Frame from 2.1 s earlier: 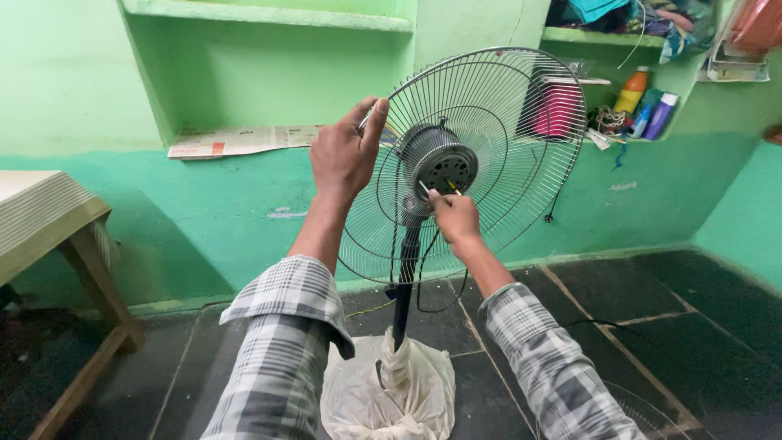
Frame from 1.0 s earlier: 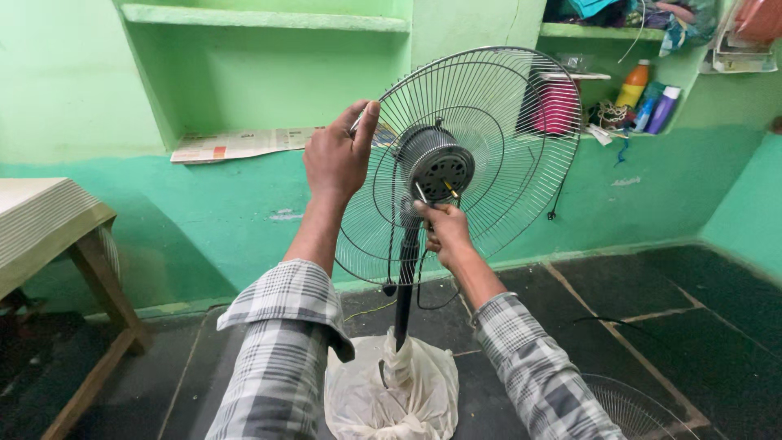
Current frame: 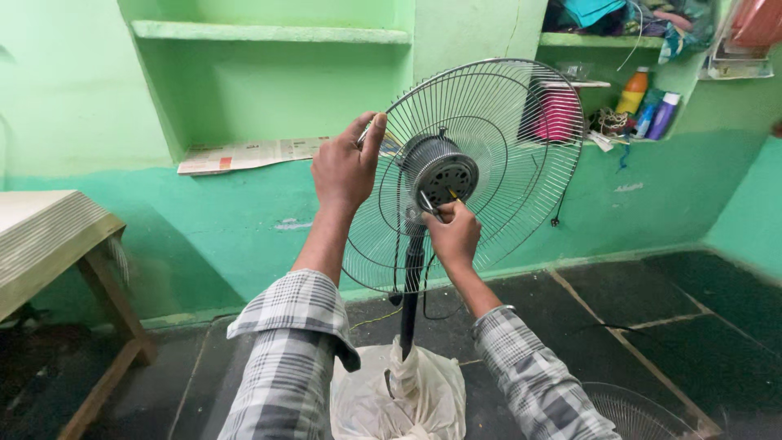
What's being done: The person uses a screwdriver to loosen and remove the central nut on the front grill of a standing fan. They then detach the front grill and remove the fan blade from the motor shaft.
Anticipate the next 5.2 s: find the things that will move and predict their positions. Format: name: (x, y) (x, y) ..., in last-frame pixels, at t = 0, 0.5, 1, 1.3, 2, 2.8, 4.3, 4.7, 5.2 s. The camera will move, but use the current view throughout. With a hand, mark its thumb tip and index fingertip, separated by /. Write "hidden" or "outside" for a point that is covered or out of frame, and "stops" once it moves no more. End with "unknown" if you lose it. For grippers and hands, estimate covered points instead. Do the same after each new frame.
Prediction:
black-handled screwdriver: (433, 209) (430, 206) (431, 206) (430, 205) (429, 202) (422, 202) (413, 209) stops
left hand: (383, 120)/(373, 114) (385, 122)/(375, 116) (382, 121)/(372, 116) (382, 120)/(374, 114) (377, 109)/(367, 106) (384, 152)/(361, 135) (406, 207)/(418, 217) (418, 210)/(417, 222) (404, 217)/(419, 226)
right hand: (423, 213)/(438, 210) (432, 205)/(438, 214) (427, 214)/(439, 211) (428, 211)/(441, 218) (423, 207)/(439, 204) (419, 201)/(422, 207) (443, 201)/(455, 202) stops

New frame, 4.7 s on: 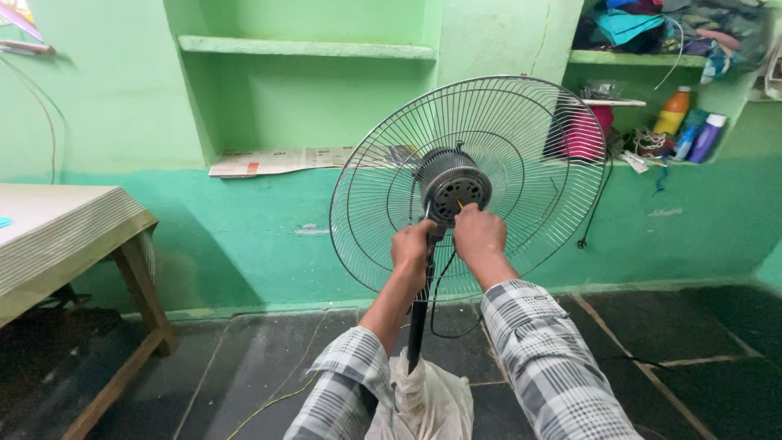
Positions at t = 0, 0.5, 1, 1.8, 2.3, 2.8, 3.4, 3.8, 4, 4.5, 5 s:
left hand: (431, 222)/(430, 233) (418, 228)/(432, 238) (414, 219)/(426, 229) (433, 219)/(439, 231) (431, 220)/(432, 232) (413, 221)/(427, 231) (429, 217)/(428, 228) (415, 219)/(431, 229) (427, 214)/(429, 226) (432, 213)/(434, 227) (426, 218)/(426, 232)

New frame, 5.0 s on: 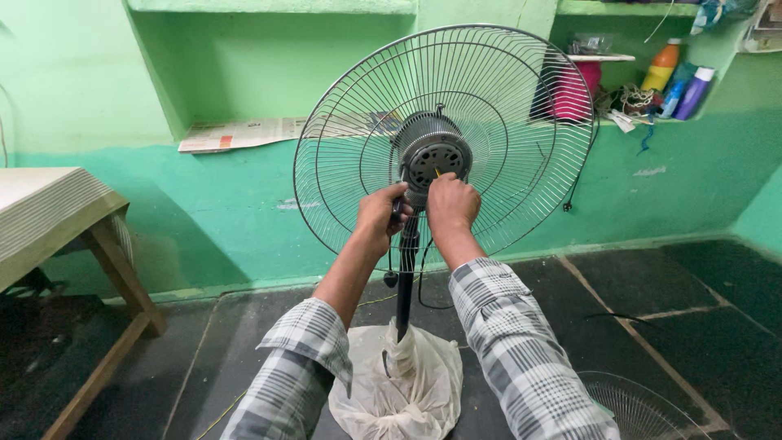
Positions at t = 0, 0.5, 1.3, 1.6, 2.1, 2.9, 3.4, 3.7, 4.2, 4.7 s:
left hand: (404, 185)/(404, 200) (388, 190)/(404, 199) (403, 184)/(408, 199) (398, 185)/(409, 205) (408, 186)/(407, 204) (392, 185)/(406, 199) (397, 185)/(402, 199) (399, 183)/(409, 198) (395, 183)/(410, 197) (411, 187)/(409, 196)
right hand: (446, 186)/(451, 189) (443, 186)/(456, 181) (444, 188)/(454, 179) (443, 187)/(451, 185) (443, 186)/(455, 176) (443, 187)/(453, 186) (436, 194)/(448, 189) (421, 195)/(452, 188) (430, 206)/(448, 186) (420, 203)/(448, 187)

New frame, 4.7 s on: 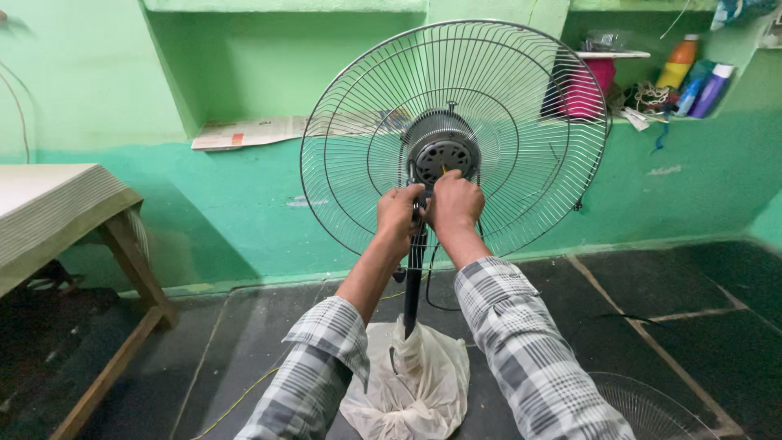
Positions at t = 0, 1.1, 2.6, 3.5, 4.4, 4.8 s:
black-handled screwdriver: (413, 191) (413, 190) (416, 192) (416, 186) (429, 184) (428, 185)
left hand: (419, 186)/(417, 196) (405, 184)/(420, 201) (408, 184)/(425, 200) (424, 182)/(413, 203) (346, 138)/(325, 133) (330, 150)/(338, 143)
right hand: (428, 203)/(456, 186) (440, 198)/(457, 186) (451, 184)/(457, 186) (432, 199)/(455, 188) (422, 190)/(436, 190) (423, 190)/(435, 193)

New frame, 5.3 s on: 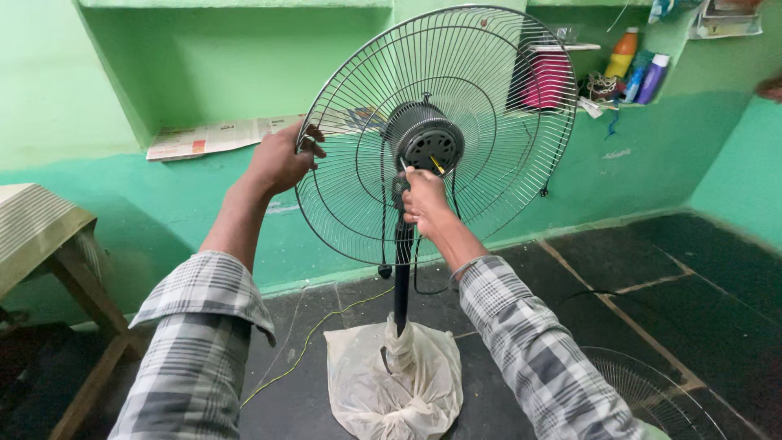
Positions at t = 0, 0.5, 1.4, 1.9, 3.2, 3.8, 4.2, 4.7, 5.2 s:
black-handled screwdriver: (408, 175) (414, 173) (414, 187) (478, 189) (475, 183) stops
left hand: (308, 153)/(318, 139) (312, 155)/(310, 154) (310, 156)/(301, 152) (431, 49)/(419, 15) (438, 67)/(426, 24) stops
right hand: (409, 170)/(403, 178) (410, 181)/(419, 179) (405, 189)/(416, 188) (471, 191)/(476, 188) (468, 186)/(475, 179) stops

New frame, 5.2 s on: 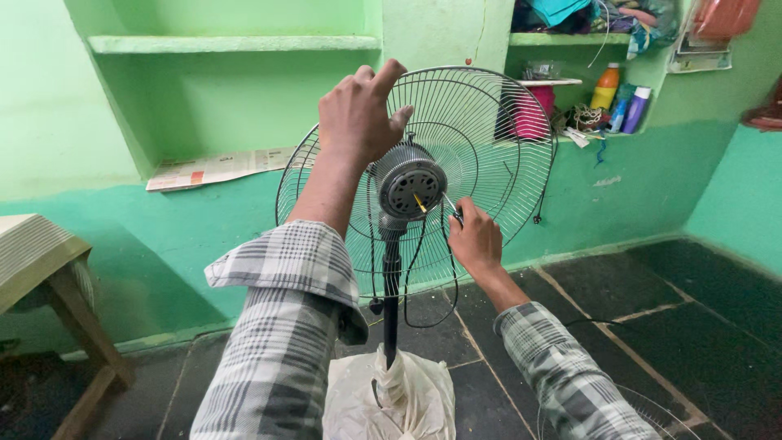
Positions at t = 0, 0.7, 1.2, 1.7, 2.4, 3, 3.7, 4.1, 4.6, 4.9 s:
left hand: (408, 110)/(395, 75) (407, 110)/(394, 77) (409, 111)/(394, 76) (409, 110)/(395, 77) (409, 110)/(396, 76) (404, 109)/(392, 74) (399, 108)/(390, 76) (389, 107)/(383, 74) (384, 111)/(383, 76) (384, 112)/(383, 75)

